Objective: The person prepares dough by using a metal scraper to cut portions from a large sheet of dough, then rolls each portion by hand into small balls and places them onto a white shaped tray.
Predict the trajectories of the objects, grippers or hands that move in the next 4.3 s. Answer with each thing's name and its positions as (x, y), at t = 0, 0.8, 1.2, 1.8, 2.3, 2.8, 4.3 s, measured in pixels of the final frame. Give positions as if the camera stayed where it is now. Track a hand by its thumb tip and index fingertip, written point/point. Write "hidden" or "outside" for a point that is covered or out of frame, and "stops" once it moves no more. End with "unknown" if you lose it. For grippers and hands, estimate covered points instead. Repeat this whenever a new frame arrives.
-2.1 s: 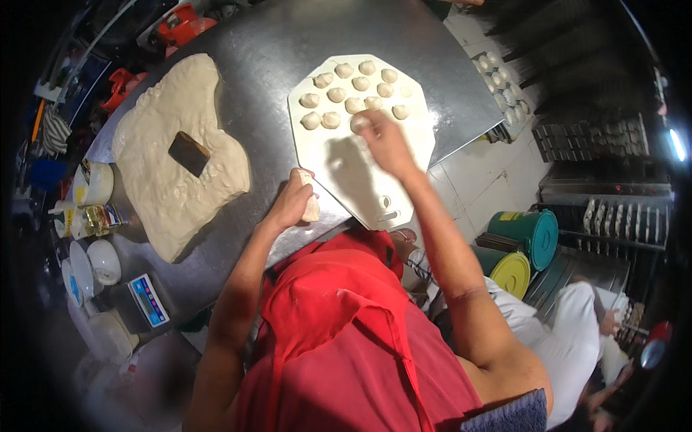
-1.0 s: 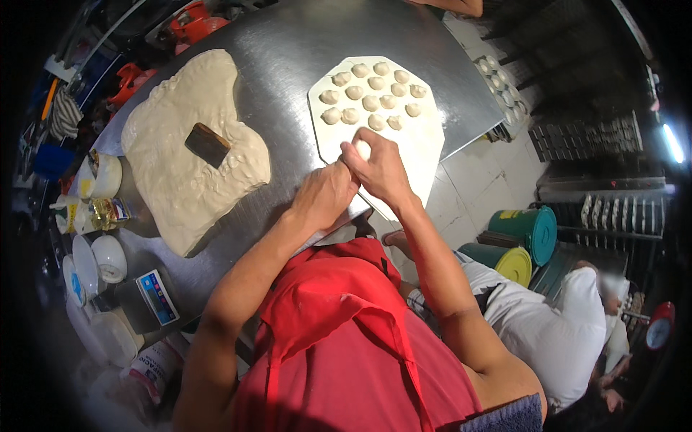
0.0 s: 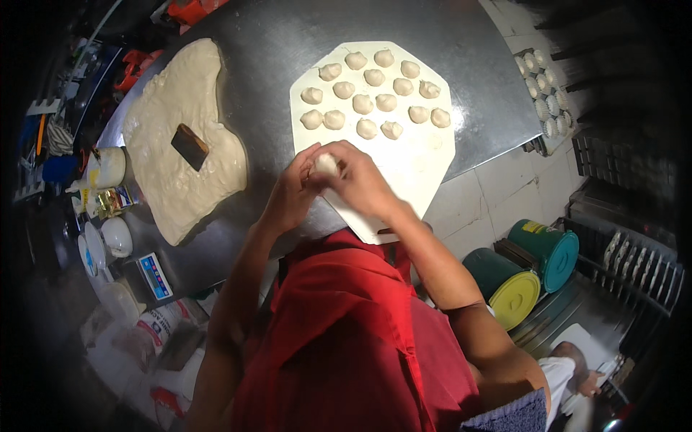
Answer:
metal dough scraper: (190, 147) (190, 147) (190, 147) (205, 133) (161, 237) (208, 227) (165, 216)
left hand: (322, 174)/(322, 152) (285, 204)/(288, 198) (248, 268)/(247, 272) (186, 244)/(179, 243) (184, 243)/(182, 243) (182, 256)/(188, 254) (260, 221)/(258, 216)
right hand: (327, 171)/(326, 156) (264, 206)/(271, 189) (287, 154)/(290, 140) (202, 132)/(210, 113) (173, 238)/(169, 228) (218, 228)/(214, 209) (231, 219)/(244, 217)

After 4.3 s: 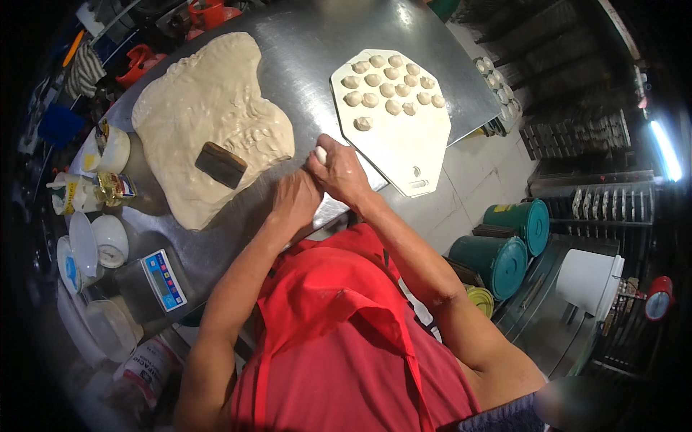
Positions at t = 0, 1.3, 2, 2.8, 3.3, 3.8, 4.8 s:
metal dough scraper: (221, 164) (226, 166) (173, 198) (212, 154) stops
strip of dough: hidden hidden (205, 214) (266, 220) (317, 193) (306, 192) (312, 201)
left hand: (318, 178)/(311, 177) (228, 225)/(212, 234) (201, 207)/(197, 210) (246, 233)/(231, 215) (315, 212)/(300, 192) (289, 181)/(264, 171) (316, 211)/(293, 194)
right hand: (309, 160)/(318, 162) (223, 169)/(223, 147) (174, 200)/(152, 189) (233, 200)/(254, 224) (325, 208)/(307, 190) (296, 183)/(287, 162) (330, 204)/(314, 182)

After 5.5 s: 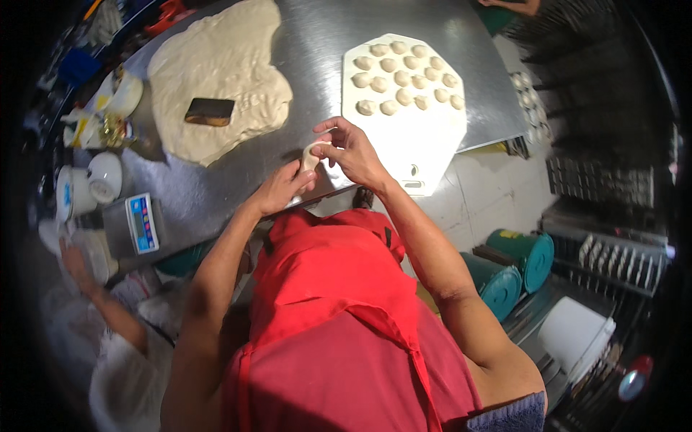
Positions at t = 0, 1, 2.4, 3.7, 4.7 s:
strip of dough: (308, 165) (308, 165) (353, 152) (377, 148) (379, 146)
left hand: (314, 170)/(312, 169) (328, 161)/(329, 141) (370, 139)/(373, 128) (383, 143)/(387, 127) (388, 153)/(378, 147)
right hand: (316, 147)/(314, 141) (405, 130)/(410, 122) (427, 122)/(432, 112) (446, 123)/(454, 117) (396, 144)/(398, 142)

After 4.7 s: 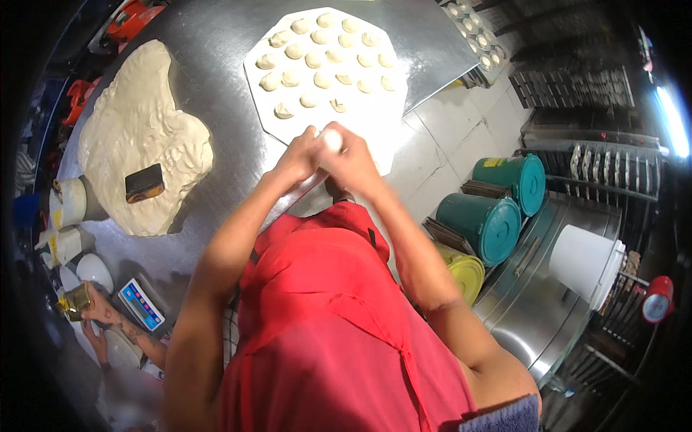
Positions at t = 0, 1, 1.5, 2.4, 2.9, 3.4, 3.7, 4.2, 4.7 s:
metal dough scraper: (144, 184) (144, 184) (144, 184) (144, 184) (144, 184) (144, 184) (147, 173) (120, 209) (184, 203)
strip of dough: (319, 146) (334, 142) (306, 158) (312, 155) hidden hidden hidden hidden hidden
strip of dough: hidden hidden hidden hidden hidden hidden hidden (153, 213) (162, 225)
left hand: (333, 148)/(322, 143) (338, 155)/(331, 149) (311, 165)/(306, 141) (309, 176)/(301, 174) (283, 194)/(270, 182) (267, 227)/(210, 226) (183, 226)/(158, 235) (146, 208)/(139, 212) (162, 234)/(154, 236)
right hand: (334, 143)/(337, 136) (326, 130)/(338, 132) (367, 126)/(369, 113) (300, 149)/(311, 147) (313, 128)/(313, 117) (139, 187)/(135, 164) (156, 175)/(144, 155) (126, 213)/(103, 205) (196, 200)/(163, 202)

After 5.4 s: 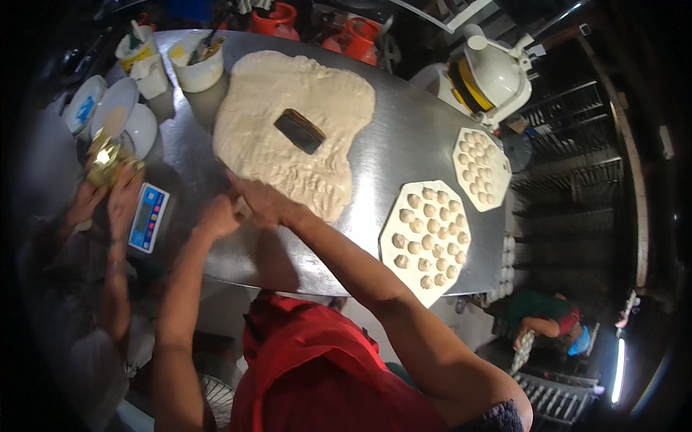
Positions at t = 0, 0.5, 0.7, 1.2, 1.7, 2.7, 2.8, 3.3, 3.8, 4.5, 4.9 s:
strip of dough: (242, 207) (284, 265) (315, 261) (311, 246) (311, 268) (305, 270) (308, 274) (311, 276) (325, 265) (300, 260) (308, 260)
left hand: (242, 221)/(241, 197) (282, 276)/(280, 258) (312, 275)/(313, 255) (307, 231)/(301, 216) (305, 283)/(294, 258) (310, 278)/(306, 250) (327, 274)/(325, 249) (346, 282)/(339, 279) (348, 247)/(341, 244) (333, 238)/(323, 237) (337, 238)/(327, 236)
right hand: (247, 211)/(237, 172) (298, 274)/(294, 258) (319, 273)/(319, 251) (314, 232)/(328, 208) (323, 280)/(333, 252) (348, 264)/(347, 256) (346, 271)/(346, 259) (353, 266)/(360, 270) (391, 284)/(393, 277) (405, 309)/(410, 312) (396, 304)/(404, 311)

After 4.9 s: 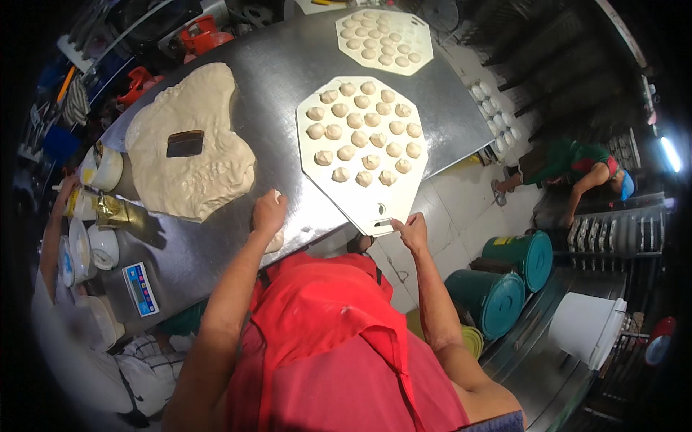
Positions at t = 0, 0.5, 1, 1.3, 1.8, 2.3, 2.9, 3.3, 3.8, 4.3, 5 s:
white octagonal tray with dough balls: (362, 149) (376, 150) (375, 139) (330, 104) (304, 60) (318, 59) (299, 45) stops
strip of dough: (275, 229) (276, 234) (262, 246) (259, 252) (263, 250) (263, 249) (262, 264) (261, 252) (268, 244) (270, 243) (270, 229)
left hand: (285, 193)/(280, 198) (290, 196)/(286, 198) (286, 198)/(280, 201) (278, 204)/(272, 207) (282, 199)/(274, 202) (283, 198)/(275, 201) (277, 211)/(272, 216) (291, 205)/(287, 206) (307, 179)/(294, 185) (308, 186)/(300, 188) (292, 203)/(277, 179)
right hand: (396, 221)/(411, 223) (418, 219)/(424, 221) (431, 187)/(427, 186) (381, 144)/(377, 147) (351, 76)/(354, 83) (367, 84)/(368, 89) (335, 85)/(340, 81) (337, 104)/(334, 99) (415, 121)/(420, 114) (409, 132)/(413, 121) (325, 175)/(323, 177)

